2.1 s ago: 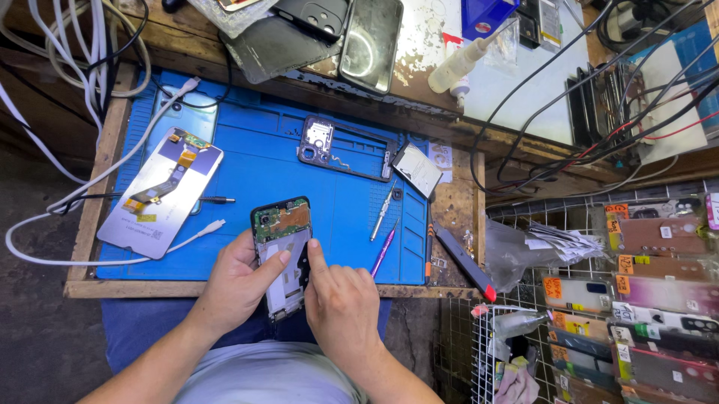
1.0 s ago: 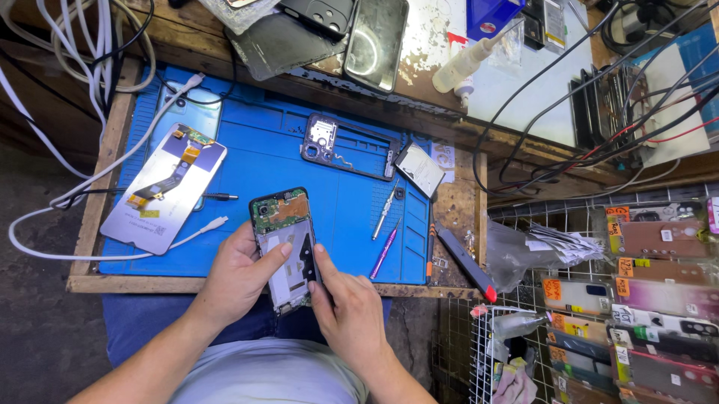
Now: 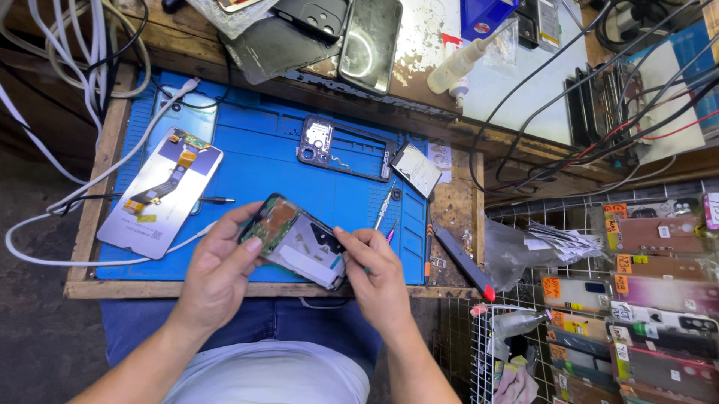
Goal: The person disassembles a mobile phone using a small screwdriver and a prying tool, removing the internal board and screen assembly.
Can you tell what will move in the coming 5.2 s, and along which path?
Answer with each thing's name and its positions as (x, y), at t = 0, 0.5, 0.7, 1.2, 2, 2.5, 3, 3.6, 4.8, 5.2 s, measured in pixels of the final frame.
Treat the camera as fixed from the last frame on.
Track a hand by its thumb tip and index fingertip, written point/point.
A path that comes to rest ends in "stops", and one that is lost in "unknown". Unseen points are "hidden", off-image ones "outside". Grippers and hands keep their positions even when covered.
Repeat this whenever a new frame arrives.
opened phone chassis with green circuit board: (298, 242) (307, 280) (313, 271) (307, 288) stops
left hand: (255, 242)/(263, 207) (290, 268)/(301, 268) (291, 263)/(303, 260) (314, 259)/(322, 246) (312, 255)/(317, 254) (310, 259)/(323, 250) (304, 259)/(325, 249) (312, 257)/(324, 255) (315, 246)/(314, 259) (313, 249)/(313, 261)
right hand: (346, 255)/(336, 230) (349, 256)/(342, 225) (357, 247)/(360, 219) (338, 251)/(342, 226) (335, 242)/(335, 225) (336, 240)/(339, 225) (333, 239)/(336, 223) (332, 239)/(335, 223) (329, 250)/(330, 233) (332, 250)/(332, 240)

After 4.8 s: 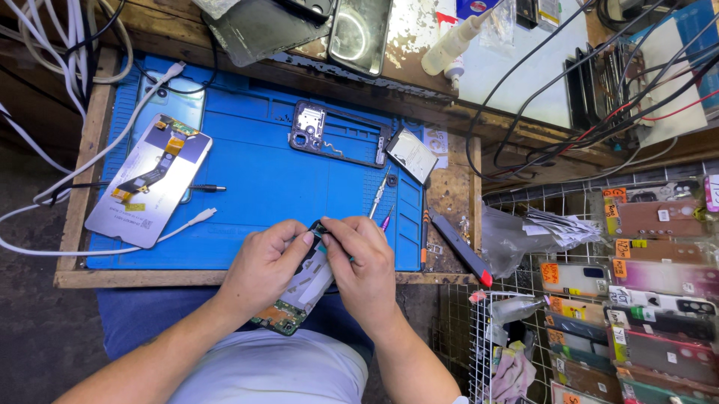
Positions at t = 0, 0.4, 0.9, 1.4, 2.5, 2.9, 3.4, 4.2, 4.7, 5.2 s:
opened phone chassis with green circuit board: (301, 281) (301, 281) (303, 280) (305, 279) (305, 284) (302, 287) (300, 271) (314, 282) (324, 302) (316, 304)
left hand: (311, 235)/(310, 247) (309, 238)/(309, 250) (308, 238)/(311, 246) (309, 241)/(312, 246) (307, 241)/(308, 247) (301, 240)/(304, 247) (296, 224)/(301, 227) (306, 277)/(298, 275) (316, 310)/(305, 303) (315, 309)/(303, 304)
right hand: (325, 238)/(325, 221) (327, 238)/(327, 227) (326, 236)/(326, 223) (323, 237)/(324, 226) (322, 243)/(324, 222) (331, 244)/(331, 234) (341, 230)/(340, 216) (326, 270)/(326, 261) (331, 301)/(334, 288) (331, 299)/(332, 287)

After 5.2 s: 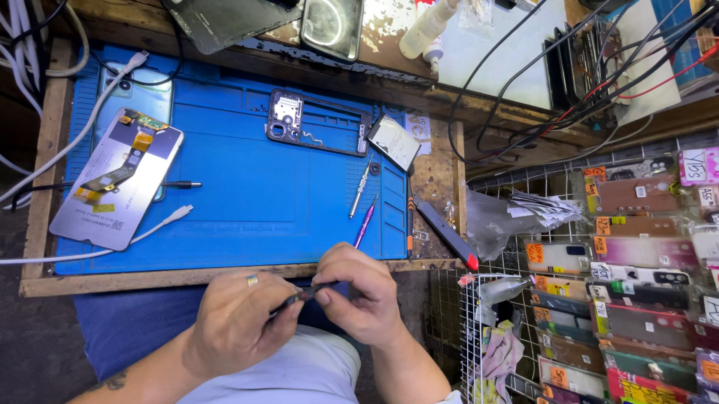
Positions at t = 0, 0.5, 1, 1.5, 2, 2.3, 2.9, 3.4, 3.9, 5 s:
opened phone chassis with green circuit board: (303, 297) (286, 287) (279, 256) (271, 250) (272, 252) (270, 251) (272, 252) (271, 254) (270, 255) (265, 259)
slim silver metal hand tool: (359, 191) (359, 191) (359, 191) (359, 191) (359, 191) (349, 190) (348, 195) (314, 200) (312, 203) (324, 222)
left hand: (303, 302)/(290, 298) (283, 253)/(288, 229) (271, 229)/(281, 205) (262, 223)/(264, 196) (267, 221)/(270, 197) (268, 221)/(273, 197) (269, 220)/(274, 197) (269, 224)/(275, 199) (272, 223)/(278, 200) (272, 223)/(277, 204)
right hand: (318, 292)/(319, 280) (319, 239)/(316, 236) (313, 219)/(315, 202) (384, 209)/(384, 198) (361, 199)/(357, 182) (367, 204)/(353, 180) (344, 205)/(351, 194) (309, 213)/(315, 200) (305, 213)/(312, 200) (315, 234)/(327, 219)

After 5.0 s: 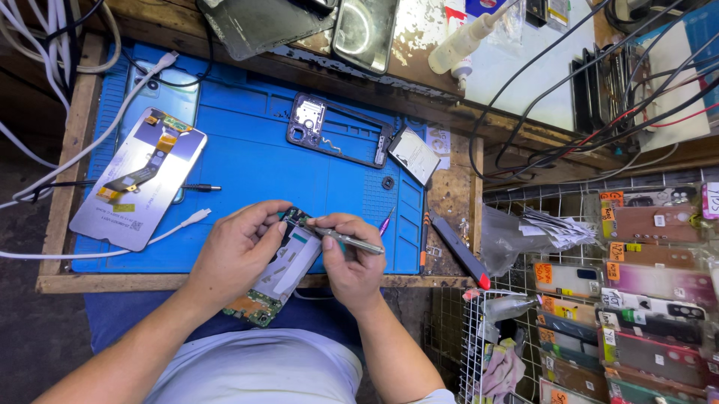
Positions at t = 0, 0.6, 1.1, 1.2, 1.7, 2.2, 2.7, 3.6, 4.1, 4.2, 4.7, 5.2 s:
opened phone chassis with green circuit board: (279, 267) (289, 243) (283, 241) (283, 241) (283, 241) (283, 241) (283, 241) (283, 241) (283, 241) (289, 241) (312, 253) (337, 246)
slim silver metal hand tool: (346, 239) (408, 234) (400, 240) stops
replacement screen with orange flex cable and red tape: hidden hidden hidden hidden outside outside outside (337, 235) (400, 256) (397, 257) (376, 277) (375, 233)
left hand: (284, 228)/(290, 208) (280, 217)/(276, 188) (254, 224)/(251, 194) (240, 232)/(237, 204) (240, 335)/(248, 314) (241, 324)/(242, 301) (223, 284)/(224, 257) (287, 270)/(295, 260) (263, 304)/(283, 258) (234, 288)/(266, 253) (288, 256)/(285, 225) (307, 272)/(328, 228)
right hand: (326, 241)/(340, 228) (393, 248)/(409, 225) (403, 229)/(408, 222) (408, 220)/(409, 209) (305, 24)/outside outside outside (382, 246)/(332, 209) (424, 278)/(399, 208) (425, 277)/(396, 208) (387, 306)/(372, 223) (390, 250)/(355, 188)

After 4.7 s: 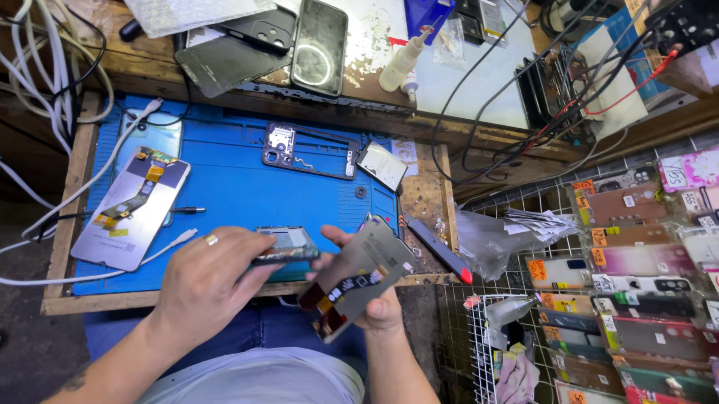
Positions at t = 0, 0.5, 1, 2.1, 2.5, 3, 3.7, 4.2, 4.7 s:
opened phone chassis with green circuit board: (283, 247) (308, 242) (293, 220) (255, 201) (247, 197) (266, 211) (269, 217) (262, 216) (267, 221)
replacement screen with orange flex cable and red tape: (358, 278) (355, 240) (363, 226) (372, 235) (366, 243) (344, 231) (305, 221) (290, 214) (313, 204)
left hand: (275, 269)/(268, 239) (296, 285)/(310, 240) (292, 250)/(296, 197) (233, 223)/(240, 167) (228, 230)/(232, 164) (261, 252)/(256, 188) (265, 257)/(258, 195) (259, 248)/(250, 187) (265, 255)/(258, 195)
right hand: (373, 306)/(352, 231) (371, 254)/(335, 203) (369, 244)/(356, 189) (356, 267)/(380, 205) (345, 278)/(369, 214) (314, 279)/(346, 198) (287, 276)/(312, 190) (276, 276)/(301, 185) (289, 255)/(319, 171)

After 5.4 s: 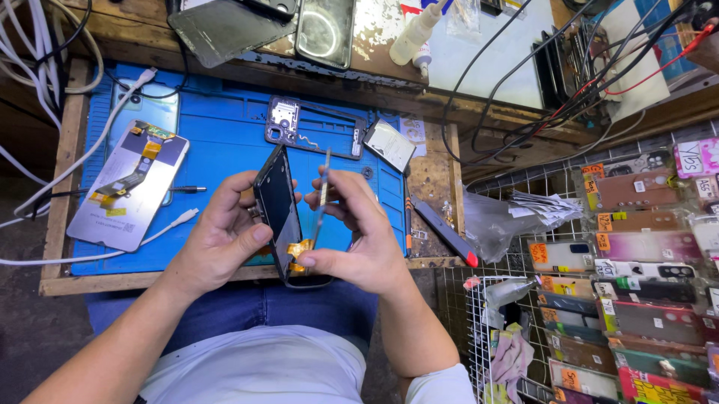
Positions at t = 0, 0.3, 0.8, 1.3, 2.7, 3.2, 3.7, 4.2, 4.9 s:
opened phone chassis with green circuit board: (279, 213) (276, 211) (282, 219) (292, 222) (322, 238) (327, 237) stops
replacement screen with orange flex cable and red tape: (320, 205) (302, 204) (339, 184) (351, 224) (372, 278) (375, 267) (372, 264) (376, 258) (380, 264)
left hand: (273, 227)/(275, 171) (271, 217)/(268, 161) (262, 200)/(276, 166) (264, 196)/(292, 171) (302, 217)/(328, 192) (312, 219)/(336, 194) (316, 223)/(344, 194) (321, 224)/(346, 193) (317, 217)/(343, 191)
right hand: (302, 265)/(322, 172) (292, 264)/(309, 175) (334, 200)/(347, 140) (349, 233)/(359, 205) (398, 278)/(373, 254) (401, 264)/(383, 218) (397, 262)/(377, 216) (402, 254)/(384, 207) (412, 256)/(388, 225)

